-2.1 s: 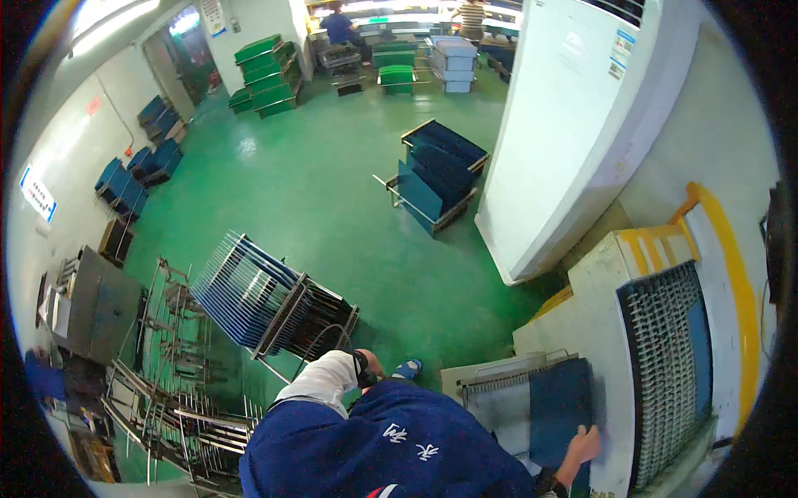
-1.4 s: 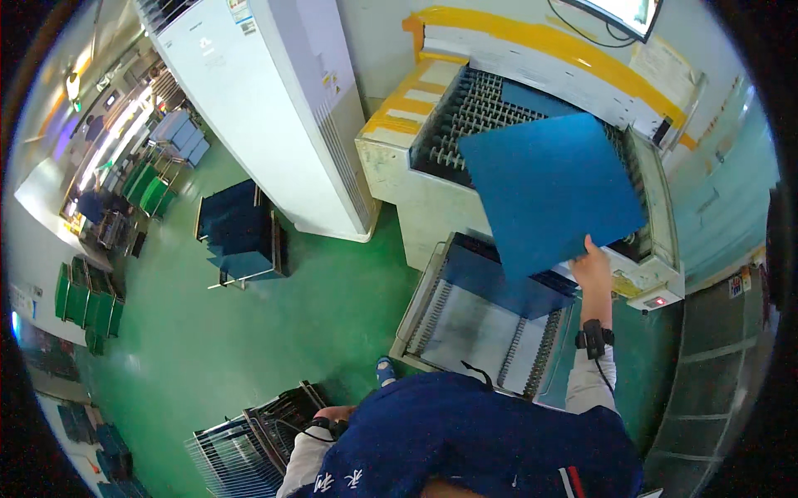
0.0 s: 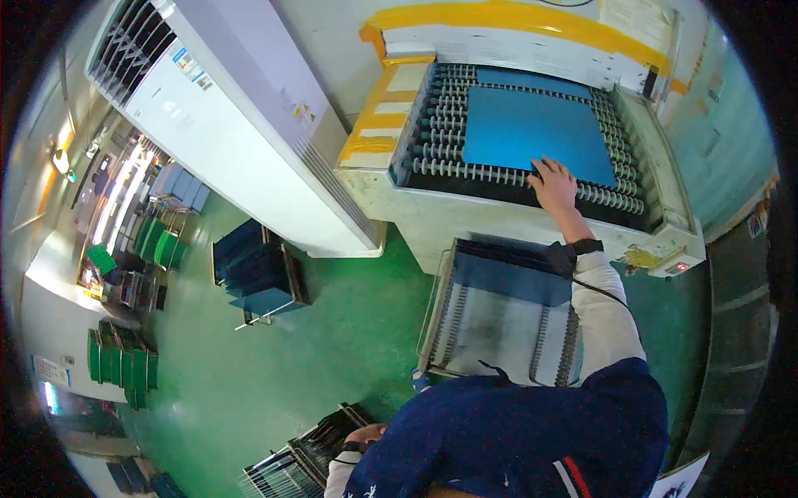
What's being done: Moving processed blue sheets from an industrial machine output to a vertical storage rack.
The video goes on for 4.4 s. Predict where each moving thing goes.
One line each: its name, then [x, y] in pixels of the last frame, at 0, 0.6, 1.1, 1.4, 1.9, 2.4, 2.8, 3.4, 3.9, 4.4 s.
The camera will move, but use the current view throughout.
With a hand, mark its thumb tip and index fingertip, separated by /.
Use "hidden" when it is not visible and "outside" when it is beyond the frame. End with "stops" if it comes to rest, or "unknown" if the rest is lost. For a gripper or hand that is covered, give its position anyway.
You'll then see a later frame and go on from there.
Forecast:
blue sheet: [534, 133] [536, 100] stops
left hand: [387, 433]/[391, 432] [327, 354]/[329, 343] outside outside outside outside outside outside outside outside
right hand: [533, 178]/[537, 162] [505, 375]/[462, 367] outside outside unknown

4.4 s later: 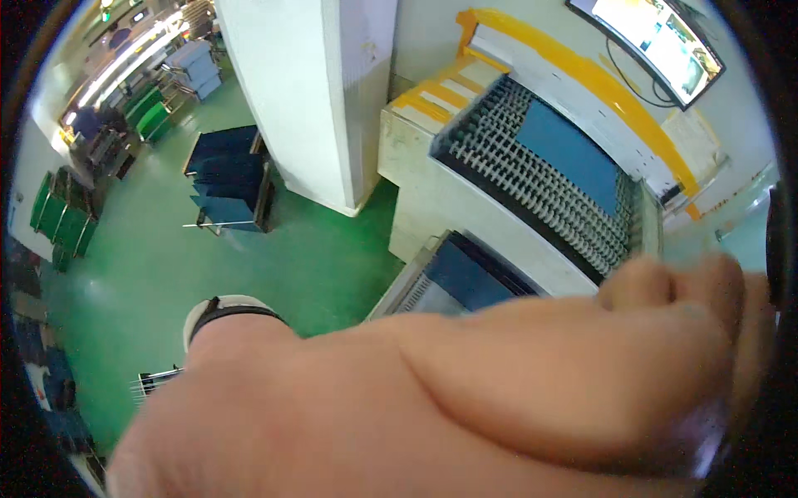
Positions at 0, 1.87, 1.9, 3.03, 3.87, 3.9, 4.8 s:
blue sheet: hidden [486, 291] [486, 291] [491, 289] [488, 292] [489, 291] [568, 214]
left hand: outside/[554, 487] [557, 497]/[570, 476] [559, 496]/[572, 476] [599, 455]/[608, 435] [634, 433]/[637, 402] [635, 435]/[638, 402] [611, 465]/[627, 428]
right hand: [673, 399]/[665, 402] [519, 291]/[517, 289] [519, 291]/[517, 289] [500, 295]/[503, 285] [495, 294]/[500, 297] [495, 293]/[501, 296] [579, 258]/[580, 254]

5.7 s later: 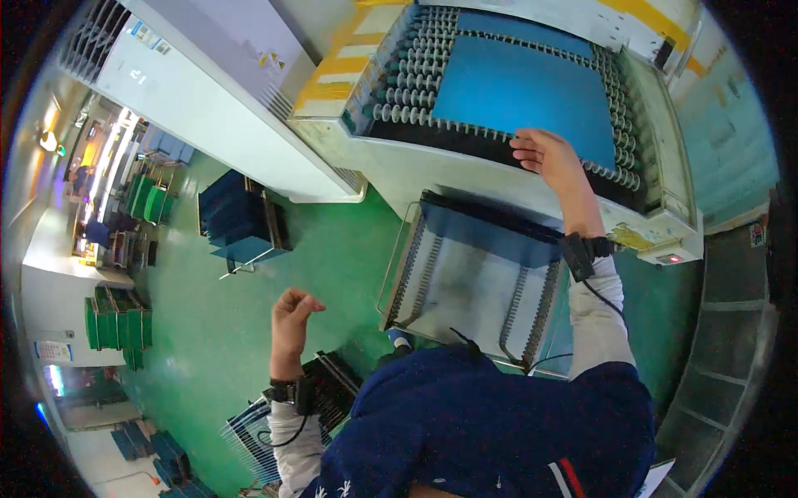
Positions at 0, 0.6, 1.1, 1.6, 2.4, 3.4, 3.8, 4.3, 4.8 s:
blue sheet: [489, 234] [489, 234] [477, 232] [479, 232] [542, 195] [535, 174] [534, 169] [528, 165] [528, 159]
left hand: [311, 297]/[311, 302] [331, 362]/[335, 368] [350, 360]/[352, 361] [353, 374]/[355, 376] [355, 323]/[356, 324] [353, 328]/[354, 330] [349, 330]/[352, 331] stops
right hand: [535, 129]/[521, 133] [493, 230]/[495, 223] [503, 235]/[502, 224] [499, 238]/[504, 233] [587, 252]/[586, 247] [549, 241]/[546, 246] [546, 236]/[543, 240] [539, 224]/[538, 231] [538, 217]/[536, 224]

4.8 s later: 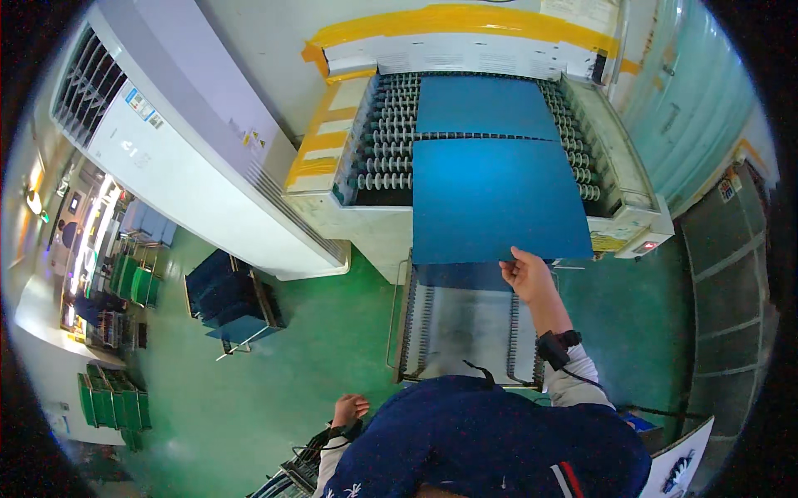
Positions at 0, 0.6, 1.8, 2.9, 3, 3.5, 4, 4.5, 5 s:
blue sheet: [496, 199] [494, 190] [490, 174] [462, 169] stops
left hand: [357, 396]/[359, 397] [360, 399]/[363, 401] [362, 407]/[365, 408] [365, 416]/[368, 416] [365, 413]/[368, 413] [369, 415]/[372, 416] [375, 420]/[378, 425] [387, 431]/[388, 429] [388, 435]/[389, 426]
right hand: [516, 247]/[515, 254] [512, 240]/[513, 247] [510, 224]/[510, 230] [496, 226]/[490, 233] [486, 245]/[486, 250] [479, 267]/[483, 263] [486, 264]/[492, 256] stops

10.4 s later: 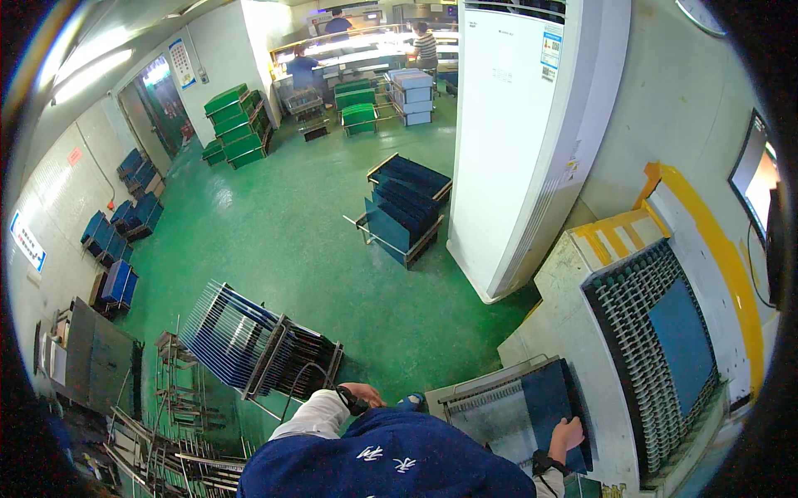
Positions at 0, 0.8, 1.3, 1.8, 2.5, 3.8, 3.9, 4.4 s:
blue sheet: [550, 411] [549, 411] [550, 413] [549, 411] [550, 412] [648, 366] [652, 366] [655, 376]
left hand: [381, 405]/[380, 407] [378, 405]/[381, 406] [378, 406]/[382, 407] [381, 405]/[383, 407] [383, 407]/[381, 407] [372, 403]/[380, 405] [373, 399]/[381, 401] [366, 397]/[373, 397]
right hand: [566, 421]/[574, 422] [566, 421]/[575, 421] [566, 423]/[576, 421] [566, 421]/[576, 421] [568, 422]/[577, 421] [624, 428]/[635, 423] [642, 423]/[636, 421] [636, 416]/[634, 415]

